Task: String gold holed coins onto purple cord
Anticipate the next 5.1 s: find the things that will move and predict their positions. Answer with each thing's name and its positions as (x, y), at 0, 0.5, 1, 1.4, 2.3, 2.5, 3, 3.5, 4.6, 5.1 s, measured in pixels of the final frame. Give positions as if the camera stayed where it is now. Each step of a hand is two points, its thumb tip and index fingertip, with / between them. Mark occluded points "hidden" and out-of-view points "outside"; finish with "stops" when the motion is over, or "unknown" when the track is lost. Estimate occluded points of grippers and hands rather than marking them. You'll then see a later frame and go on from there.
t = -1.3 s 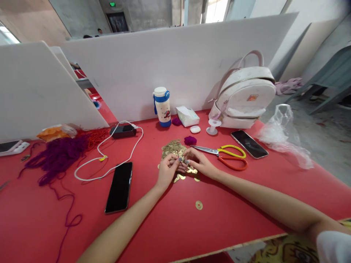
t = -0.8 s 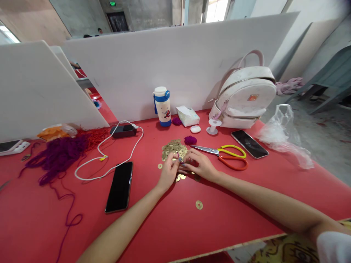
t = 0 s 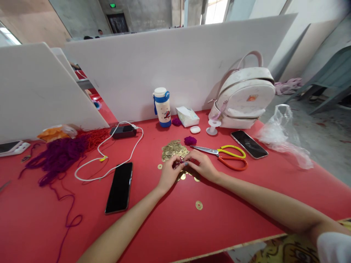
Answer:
gold coins on purple cord: (183, 161) (182, 163) (188, 168) (183, 166) (186, 165) (183, 164) (184, 165) (185, 162) stops
left hand: (186, 163)/(182, 165) (181, 161)/(182, 163) (189, 169)/(189, 174) (184, 163)/(183, 164) (188, 166)/(187, 168) (184, 162)/(183, 164) (183, 164)/(185, 164) stops
right hand: (186, 162)/(185, 163) (185, 164)/(184, 166) (186, 159)/(189, 164) (186, 162)/(187, 167) (188, 158)/(189, 164) (185, 162)/(185, 168) (186, 167)/(186, 171) (189, 157)/(191, 164) (186, 160)/(184, 160) (185, 159)/(187, 160)

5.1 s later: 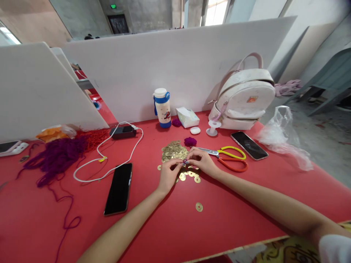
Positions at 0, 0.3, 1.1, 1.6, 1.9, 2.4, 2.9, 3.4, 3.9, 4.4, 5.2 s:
right hand: (185, 160)/(187, 161) (187, 157)/(187, 159) (190, 152)/(189, 154) (184, 163)/(185, 166) (184, 164)/(187, 167) (182, 166)/(187, 167) (188, 159)/(189, 167) (190, 161)/(190, 168) (193, 156)/(193, 163) (185, 163)/(186, 169) (187, 162)/(188, 168)

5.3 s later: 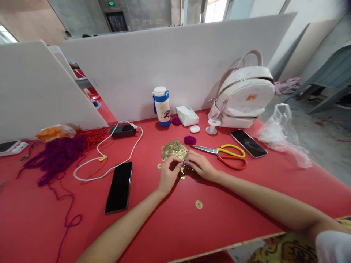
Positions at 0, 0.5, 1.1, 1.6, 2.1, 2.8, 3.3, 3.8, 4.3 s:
left hand: (183, 162)/(182, 165) (182, 161)/(182, 162) (190, 166)/(187, 167) (184, 161)/(183, 162) stops
right hand: (187, 162)/(186, 167) (184, 165)/(189, 168) (188, 158)/(188, 164) (183, 169)/(184, 171) (188, 160)/(185, 163) (188, 155)/(188, 160) (186, 157)/(185, 158) stops

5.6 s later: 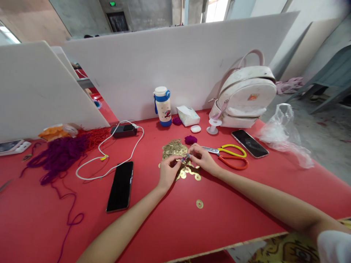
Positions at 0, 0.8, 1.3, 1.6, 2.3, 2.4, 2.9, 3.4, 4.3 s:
left hand: (182, 160)/(184, 158) (182, 160)/(183, 158) (185, 161)/(185, 160) (186, 161)/(186, 161) (188, 163)/(187, 161) (188, 164)/(186, 161) (184, 161)/(183, 160) (185, 161)/(184, 161) (188, 163)/(186, 164)
right hand: (188, 155)/(188, 155) (185, 162)/(182, 165) (186, 165)/(192, 172) (185, 164)/(192, 171) (188, 157)/(191, 164) (187, 158)/(191, 165) (184, 163)/(186, 168) (183, 166)/(185, 168) (185, 165)/(188, 172)

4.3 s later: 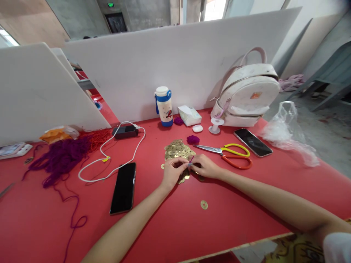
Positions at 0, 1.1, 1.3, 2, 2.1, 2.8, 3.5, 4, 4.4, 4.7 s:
left hand: (191, 163)/(189, 164) (191, 163)/(187, 161) (191, 163)/(187, 161) (189, 163)/(187, 159) (189, 163)/(189, 159) (185, 158)/(186, 159) (188, 159)/(187, 161) (185, 157)/(185, 159) (187, 159)/(187, 162) (189, 163)/(190, 166)
right hand: (188, 165)/(191, 172) (192, 156)/(197, 164) (192, 155)/(197, 164) (196, 151)/(199, 158) (197, 151)/(200, 157) (188, 161)/(188, 165) (193, 156)/(193, 158) (189, 161)/(186, 164) (190, 161)/(187, 162) (190, 162)/(190, 164)

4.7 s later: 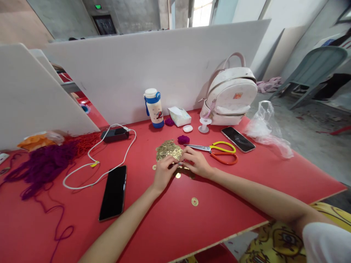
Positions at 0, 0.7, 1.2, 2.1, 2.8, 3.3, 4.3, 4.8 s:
left hand: (180, 163)/(180, 166) (177, 160)/(177, 163) stops

